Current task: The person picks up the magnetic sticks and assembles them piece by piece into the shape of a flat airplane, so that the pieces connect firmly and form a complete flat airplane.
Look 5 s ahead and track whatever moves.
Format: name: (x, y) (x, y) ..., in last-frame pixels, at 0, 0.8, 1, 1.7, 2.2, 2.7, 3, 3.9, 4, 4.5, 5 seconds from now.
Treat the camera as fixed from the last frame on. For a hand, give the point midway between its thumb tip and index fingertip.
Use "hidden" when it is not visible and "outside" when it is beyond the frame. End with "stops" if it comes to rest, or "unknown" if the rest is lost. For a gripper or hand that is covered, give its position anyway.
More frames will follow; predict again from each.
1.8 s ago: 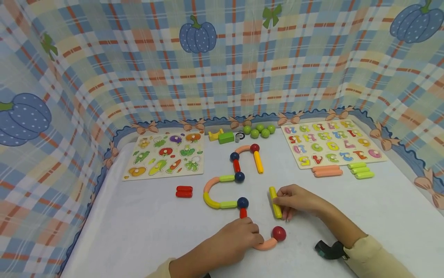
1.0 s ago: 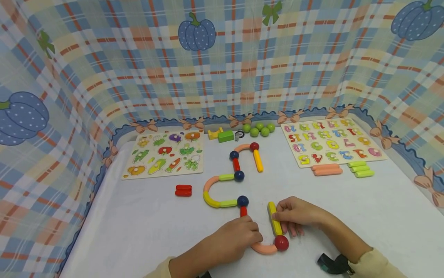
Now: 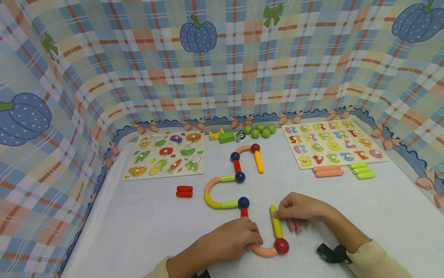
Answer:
green magnetic ball: (266, 133) (266, 133) (268, 139) (273, 202) (271, 202) stops
green magnetic ball: (272, 129) (272, 129) (272, 129) (272, 129) (272, 129) (272, 129) (270, 129) (265, 175) stops
left hand: (257, 245) (277, 231) (276, 231) (278, 233) (278, 231) (272, 198) (262, 166) (261, 166) (261, 165) (252, 167) (207, 183)
right hand: (280, 215) (266, 133) (270, 139) (273, 198) (274, 198) (272, 137) (268, 132) (268, 176) (268, 175) (305, 168) (311, 172)

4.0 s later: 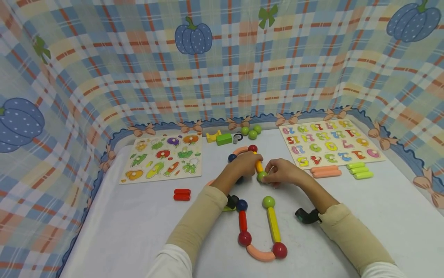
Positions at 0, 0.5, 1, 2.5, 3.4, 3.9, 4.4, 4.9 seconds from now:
short red magnetic stick: (182, 192) (182, 192) hidden (249, 176) (251, 181) stops
short red magnetic stick: (182, 198) (182, 198) (182, 198) (182, 198) (182, 198) (190, 209) (191, 206) (194, 198)
left hand: (258, 167) (250, 169) (205, 185) (249, 177) (250, 180) (196, 215) (189, 213) (193, 199)
right hand: (265, 176) (303, 169) (309, 173) (262, 177) (261, 179) (267, 194) (264, 201) (264, 201)

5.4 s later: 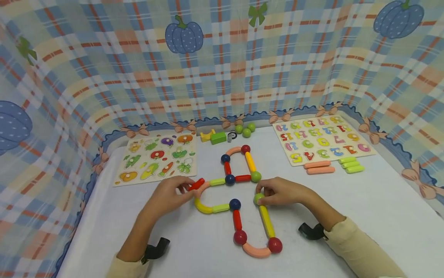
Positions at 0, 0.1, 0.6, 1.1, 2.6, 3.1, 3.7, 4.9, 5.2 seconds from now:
green magnetic ball: (259, 199) (259, 199) (263, 198) (262, 199) (249, 205) stops
green magnetic ball: (256, 177) (256, 177) (256, 177) (256, 177) (256, 177) (256, 177) (246, 180) stops
short red magnetic stick: (197, 185) (218, 190) (250, 202) (235, 205) (235, 205) (235, 205) (235, 205) (236, 205) (239, 205)
long pink magnetic stick: (317, 164) (317, 164) (317, 164) (317, 164) (317, 164) (311, 164) (295, 169) (263, 178) (263, 178)
long pink magnetic stick: (321, 170) (321, 170) (321, 170) (321, 170) (321, 170) (321, 170) (321, 170) (320, 175) (305, 184)
multicolored magnetic stick and ball assembly: (230, 180) (230, 180) (230, 179) (230, 179) (219, 184) stops
left hand: (200, 190) (219, 193) (247, 205) (226, 202) (206, 204) (238, 193) (244, 193) (239, 207) (241, 208)
right hand: (259, 199) (259, 199) (262, 198) (261, 199) (264, 181) (310, 165) (288, 171) (317, 174) (305, 185)

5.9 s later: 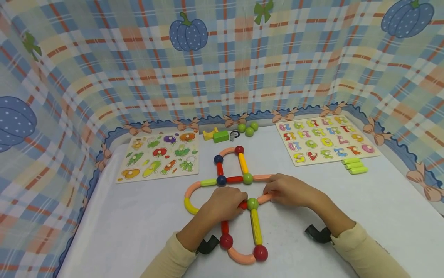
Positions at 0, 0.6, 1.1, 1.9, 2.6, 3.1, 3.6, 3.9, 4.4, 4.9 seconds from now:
green magnetic ball: (249, 132) (249, 132) (249, 132) (249, 131) (266, 152) (284, 176) (285, 178) (285, 182) (286, 186) (286, 187)
long pink magnetic stick: (264, 178) (264, 178) (264, 178) (270, 178) (271, 179) (271, 179) (273, 179) (273, 181) (275, 185) (275, 185)
left hand: (245, 207) (250, 203) (254, 199) (269, 199) (272, 198) stops
right hand: (267, 197) (281, 178) (295, 160) (249, 133) (266, 159) (279, 180) (278, 179) (280, 179) (283, 188) (284, 186)

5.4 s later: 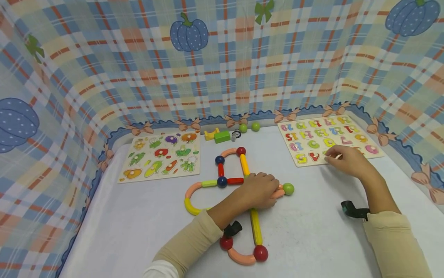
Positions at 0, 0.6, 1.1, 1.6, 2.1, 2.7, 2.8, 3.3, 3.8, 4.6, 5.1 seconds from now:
long pink magnetic stick: (280, 187) hidden hidden hidden hidden hidden hidden hidden hidden (268, 184) (268, 184)
short lime green magnetic stick: (354, 162) (354, 162) (354, 162) (354, 161) (324, 168) (295, 180) stops
short lime green magnetic stick: (356, 167) (356, 167) (356, 167) (356, 167) (356, 167) (356, 167) (356, 167) (344, 170) (303, 190) stops
left hand: (278, 193) (285, 200) (284, 200) unknown
right hand: (323, 156) (262, 129) (262, 130) (352, 162) (324, 169) (297, 179) (301, 175) (340, 171) (302, 191) (265, 130) (258, 132)

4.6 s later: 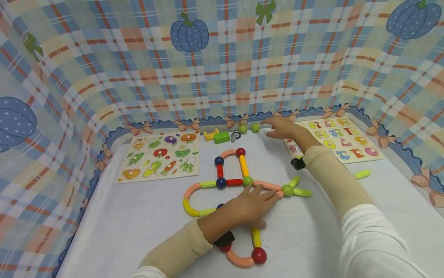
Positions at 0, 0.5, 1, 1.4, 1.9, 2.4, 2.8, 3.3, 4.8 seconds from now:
green magnetic ball: (255, 127) (258, 130) (281, 154) (304, 174) stops
green magnetic ball: (243, 129) (243, 129) (243, 129) (243, 129) (243, 129) (243, 129) (243, 129) (248, 134) (315, 192)
right hand: (265, 131) (257, 133) (279, 158) (297, 180) (298, 177) (299, 155) (260, 132) (249, 136) (305, 196)

